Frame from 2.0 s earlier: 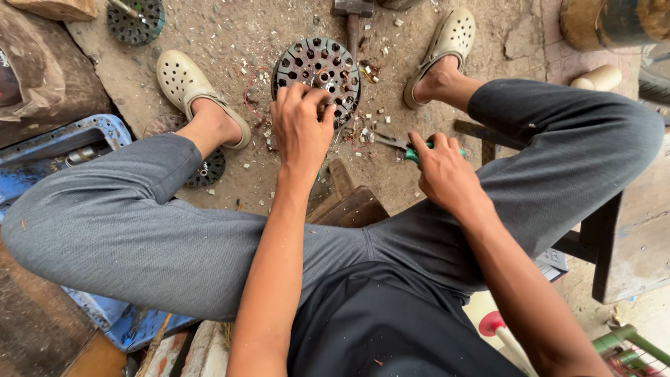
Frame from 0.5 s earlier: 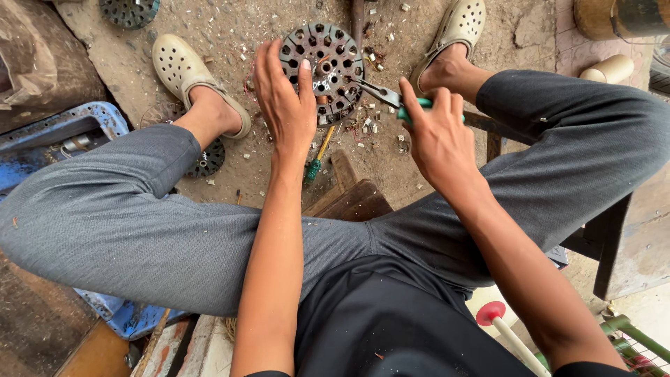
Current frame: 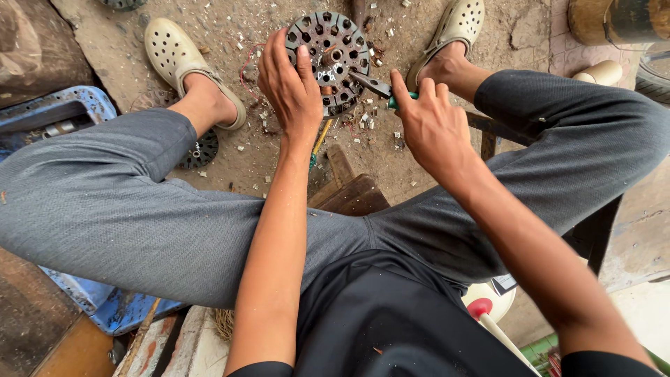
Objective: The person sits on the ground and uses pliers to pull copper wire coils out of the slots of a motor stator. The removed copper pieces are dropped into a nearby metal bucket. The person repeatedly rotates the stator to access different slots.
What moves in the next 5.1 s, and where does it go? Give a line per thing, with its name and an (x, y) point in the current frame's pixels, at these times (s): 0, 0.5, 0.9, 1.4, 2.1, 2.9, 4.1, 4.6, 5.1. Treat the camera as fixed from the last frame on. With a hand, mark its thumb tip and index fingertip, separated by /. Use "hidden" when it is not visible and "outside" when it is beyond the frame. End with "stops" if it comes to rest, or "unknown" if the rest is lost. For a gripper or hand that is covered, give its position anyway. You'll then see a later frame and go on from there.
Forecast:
green-handled needle-nose pliers: (389, 94) (387, 94) (384, 96) (382, 101) (377, 133) (391, 100) (409, 118) (391, 95) (381, 109)
left hand: (301, 51)/(282, 31) (301, 51)/(282, 31) (299, 29)/(284, 20) (308, 23)/(291, 18) stops
right hand: (410, 112)/(398, 70) (403, 102)/(406, 99) (403, 114)/(373, 69) (391, 130)/(369, 82) (382, 166)/(372, 109) (405, 129)/(376, 84) (435, 136)/(390, 106) (420, 121)/(376, 82) (395, 127)/(377, 88)

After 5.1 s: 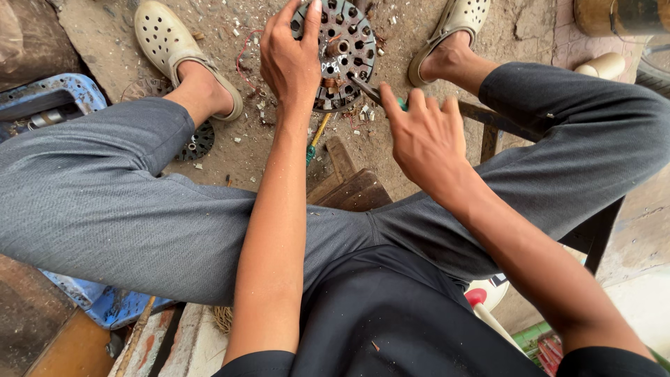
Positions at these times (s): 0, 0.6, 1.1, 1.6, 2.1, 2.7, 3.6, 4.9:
round slotted metal motor stator: (332, 49) (333, 53) (333, 48) (336, 46) (336, 46) (346, 45) (336, 44) (333, 43)
green-handled needle-nose pliers: (389, 102) (375, 104) (373, 117) (395, 125) (423, 109) (412, 112) (418, 103) (450, 73)
left hand: (315, 8)/(298, 3) (312, 6)/(299, 4) (312, 5)/outside (292, 26)/(285, 22) (376, 124)/(386, 103) (357, 50)/(343, 33) (299, 14)/(307, 20) (351, 50)/(335, 30)
right hand: (404, 120)/(386, 79) (378, 133)/(365, 73) (369, 143)/(386, 79) (392, 152)/(386, 104) (419, 134)/(415, 92) (402, 147)/(402, 99) (396, 122)/(404, 92) (437, 98)/(434, 77)

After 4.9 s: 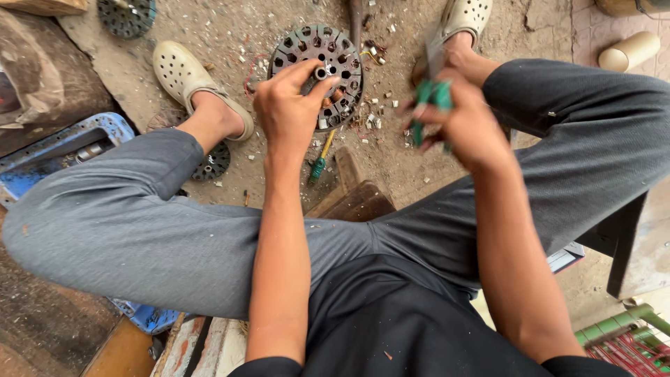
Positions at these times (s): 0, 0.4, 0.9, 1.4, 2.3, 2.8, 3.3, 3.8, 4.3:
round slotted metal motor stator: (316, 69) (319, 70) (320, 66) (322, 70) (321, 77) (323, 75) (322, 76) (323, 78) (320, 86)
green-handled needle-nose pliers: (433, 84) (373, 133) (371, 121) (366, 115) (359, 125) (378, 104) (379, 98) (378, 109) (360, 136)
left hand: (332, 74)/(316, 57) (292, 43)/(278, 18) (293, 25)/(287, 26) (297, 31)/(289, 30) (300, 32)/(288, 35) (300, 30)/(288, 34) (299, 31)/(287, 34) (300, 30)/(289, 36) (298, 36)/(288, 45)
right hand: (422, 110)/(419, 89) (371, 156)/(369, 131) (373, 133)/(378, 120) (355, 120)/(367, 127) (350, 131)/(356, 155) (380, 124)/(397, 90) (400, 98)/(395, 82) (394, 130)/(387, 123) (358, 150)/(351, 162)

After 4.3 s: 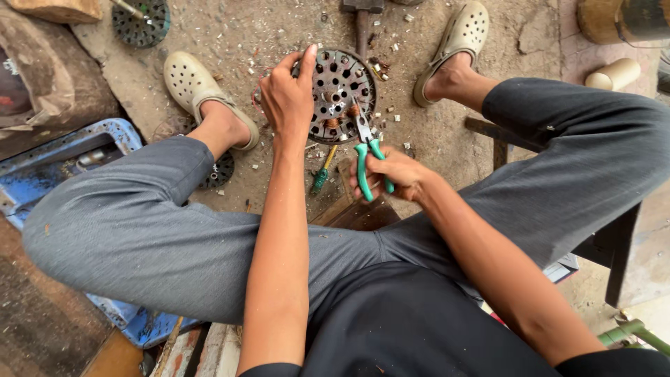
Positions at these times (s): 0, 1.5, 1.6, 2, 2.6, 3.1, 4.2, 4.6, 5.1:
green-handled needle-nose pliers: (367, 142) hidden (498, 3) (412, 97) (379, 159) (362, 155) (366, 137) (386, 112) (381, 133)
small copper wire coil: (332, 123) (332, 123) (332, 123) (332, 123) (332, 123) (338, 115) (340, 111) (352, 110) (351, 116)
left hand: (310, 47)/(298, 55) (301, 41)/(296, 61) (302, 40)/(296, 59) (301, 32)/(299, 55) (326, 49)/(303, 50) (325, 48)/(304, 56) (305, 58)/(299, 74) (304, 69)/(299, 81) (314, 71)/(300, 73)

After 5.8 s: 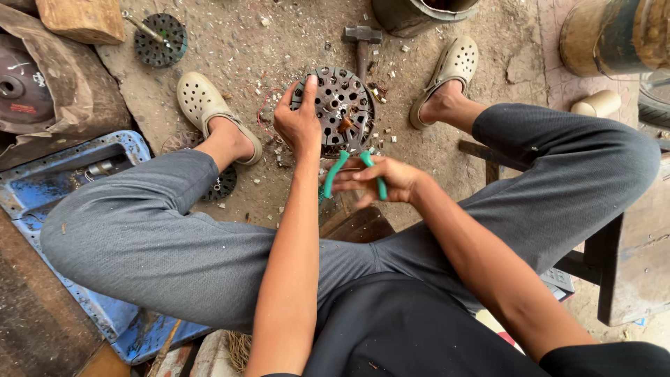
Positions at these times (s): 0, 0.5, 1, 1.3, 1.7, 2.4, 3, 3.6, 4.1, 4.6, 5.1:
round slotted metal motor stator: (331, 107) (332, 110) (331, 109) (330, 108) (330, 105) (327, 102) (324, 100) (325, 119) (322, 139) (333, 129) (331, 122)
green-handled needle-nose pliers: (355, 155) (369, 149) (381, 136) (374, 141) (372, 140) (371, 140) (362, 143) (360, 169) (354, 184) (356, 191) hidden
left hand: (314, 80)/(300, 85) (314, 82)/(302, 87) (311, 83)/(300, 89) (309, 86)/(298, 90) (306, 80)/(296, 85) (307, 76)/(295, 83) (268, 85)/(272, 90) (357, 167)/(373, 179) (369, 175)/(360, 190) (262, 134)/(257, 153) (254, 133)/(249, 151)
right hand: (356, 177)/(335, 168) (370, 166)/(373, 147) (372, 159)/(390, 157) (371, 151)/(373, 161) (385, 161)/(388, 123) (396, 166)/(388, 152) (369, 177)/(378, 145) (326, 140)/(325, 99) (293, 138)/(312, 136) (306, 101)/(311, 111) (303, 94)/(312, 103)

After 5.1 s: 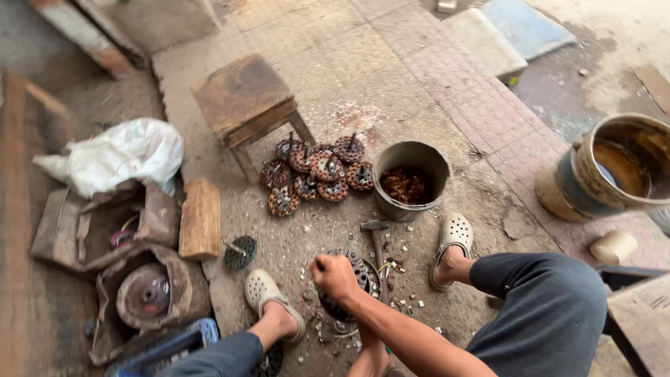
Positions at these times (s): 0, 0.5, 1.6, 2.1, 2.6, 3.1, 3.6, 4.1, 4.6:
round slotted metal motor stator: (343, 286) (345, 294) (332, 276) (336, 273) (337, 274) (330, 271) (322, 263) (317, 251) (317, 251)
green-handled needle-nose pliers: hidden hidden (354, 322) (330, 315) (339, 319) (350, 326) (343, 333) (361, 330) (363, 342)
small copper wire coil: hidden hidden hidden hidden hidden (358, 306) (360, 304) (378, 304) (404, 232)
left hand: (289, 304)/(285, 319) (283, 310)/(278, 327) (363, 311)/(358, 323) (331, 323)/(323, 318) (349, 331)/(341, 329) (361, 344)/(355, 333) (346, 345)/(335, 334) (363, 339)/(358, 327) (370, 354)/(368, 348)
right hand: (313, 264)/(320, 269) (320, 267)/(321, 273) (303, 265)/(318, 268) (304, 249)/(313, 251) (308, 252)/(320, 258) (305, 251)/(317, 258) (319, 266)/(318, 257) (370, 319)/(358, 305) (400, 233)/(393, 227)

